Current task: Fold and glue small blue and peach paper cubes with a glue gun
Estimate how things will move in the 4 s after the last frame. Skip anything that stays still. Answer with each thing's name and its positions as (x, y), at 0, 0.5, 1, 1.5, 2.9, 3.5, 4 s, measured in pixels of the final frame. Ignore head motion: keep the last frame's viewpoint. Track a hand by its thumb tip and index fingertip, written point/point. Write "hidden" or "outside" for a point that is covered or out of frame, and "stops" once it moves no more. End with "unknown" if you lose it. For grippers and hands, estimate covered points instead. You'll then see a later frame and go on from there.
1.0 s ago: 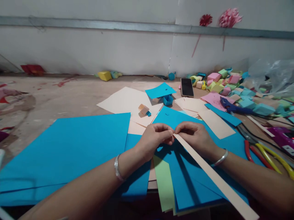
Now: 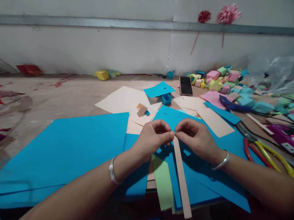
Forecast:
folded peach paper strip: (181, 174) (188, 174) (185, 107) (173, 105) (192, 168) (187, 108) (193, 111)
left hand: (178, 135)/(171, 133) (174, 128)/(167, 129) (175, 130)/(168, 131) (174, 130)/(167, 130) (173, 131)/(168, 131) (174, 131)/(168, 131) (175, 132)/(170, 131)
right hand: (176, 133)/(177, 134) (175, 136)/(173, 134) (172, 132)/(173, 132) (171, 132)/(175, 136) (172, 137)/(172, 138) (170, 134)/(173, 132) (172, 133)/(175, 132)

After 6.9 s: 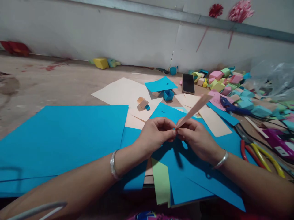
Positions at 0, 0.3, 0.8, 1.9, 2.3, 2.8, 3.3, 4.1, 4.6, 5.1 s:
folded peach paper strip: (194, 111) (201, 136) (209, 147) (178, 164) (179, 167) (180, 164) (184, 113) (189, 159) (184, 110) (183, 108)
left hand: (180, 133)/(177, 130) (179, 134)/(175, 131) (177, 133)/(177, 131) (176, 136)/(176, 132) (181, 136)/(177, 130) (177, 128)/(169, 126) (177, 127)/(170, 126) (174, 126)/(171, 126) (176, 125)/(172, 127) (179, 126)/(173, 125)
right hand: (176, 131)/(178, 129) (176, 132)/(180, 130) (175, 130)/(177, 129) (174, 133)/(174, 126) (175, 134)/(175, 122) (177, 133)/(175, 132) (175, 130)/(175, 132) (175, 134)/(173, 133) (173, 128)/(175, 130) (173, 128)/(176, 126)

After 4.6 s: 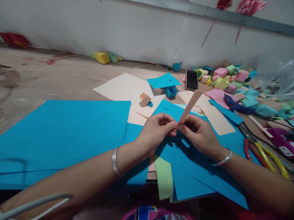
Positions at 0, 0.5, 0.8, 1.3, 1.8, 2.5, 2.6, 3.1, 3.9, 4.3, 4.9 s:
folded peach paper strip: (189, 107) (189, 104) (182, 105) (182, 106) (182, 109) (186, 128) (187, 130) (186, 140) (187, 142) (176, 144) (177, 144)
left hand: (181, 122)/(176, 123) (183, 123)/(178, 122) (185, 128)/(178, 122) (185, 127)/(177, 124) (185, 126)/(181, 126) (185, 129)/(179, 126) (185, 128)/(179, 126) (185, 126)/(181, 125) stops

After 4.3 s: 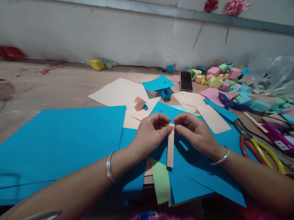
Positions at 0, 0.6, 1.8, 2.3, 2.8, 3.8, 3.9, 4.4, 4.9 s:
folded peach paper strip: (171, 147) (171, 146) (171, 149) (169, 143) (180, 114) (180, 114) (180, 114) (174, 112) (175, 116)
left hand: (176, 128)/(171, 123) (176, 128)/(174, 128) (176, 127)/(171, 122) (173, 122)/(169, 123) (175, 126)/(172, 126) (178, 128)/(176, 125) (178, 130)/(176, 126) (176, 126)/(174, 124) (177, 128)/(174, 127)
right hand: (176, 126)/(174, 124) (173, 128)/(174, 128) (172, 129)/(173, 130) (176, 132)/(168, 129) (173, 127)/(173, 128) (173, 126)/(178, 127) stops

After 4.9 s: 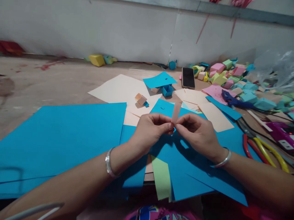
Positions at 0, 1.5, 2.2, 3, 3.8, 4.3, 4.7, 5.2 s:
folded peach paper strip: (176, 114) (172, 136) (174, 137) (174, 141) (177, 119) (178, 115) (177, 117) (178, 121)

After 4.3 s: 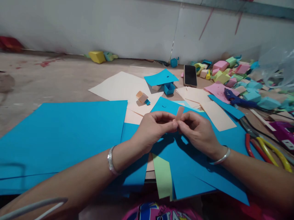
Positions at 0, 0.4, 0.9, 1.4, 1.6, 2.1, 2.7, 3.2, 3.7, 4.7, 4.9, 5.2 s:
folded peach paper strip: (180, 114) (179, 115) (180, 119) (178, 122) (178, 127) (175, 126) (174, 130) (177, 132) (171, 124) (174, 124) stops
left hand: (181, 123)/(178, 120) (180, 124)/(178, 122) (180, 127)/(179, 124) (177, 125)/(177, 125) (176, 122)/(177, 122) (178, 122)/(177, 120) (176, 126)/(170, 124) (175, 132)/(172, 132) (176, 120)/(173, 119) (178, 122)/(174, 121) stops
right hand: (177, 122)/(180, 125) (176, 123)/(180, 126) (176, 125)/(177, 124) (177, 126)/(177, 126) (181, 125)/(176, 125) (181, 123)/(175, 123) (177, 124)/(178, 127) (179, 131)/(182, 135) (178, 128)/(172, 128) (178, 127)/(176, 129) (177, 124)/(176, 125) (176, 124)/(178, 124)

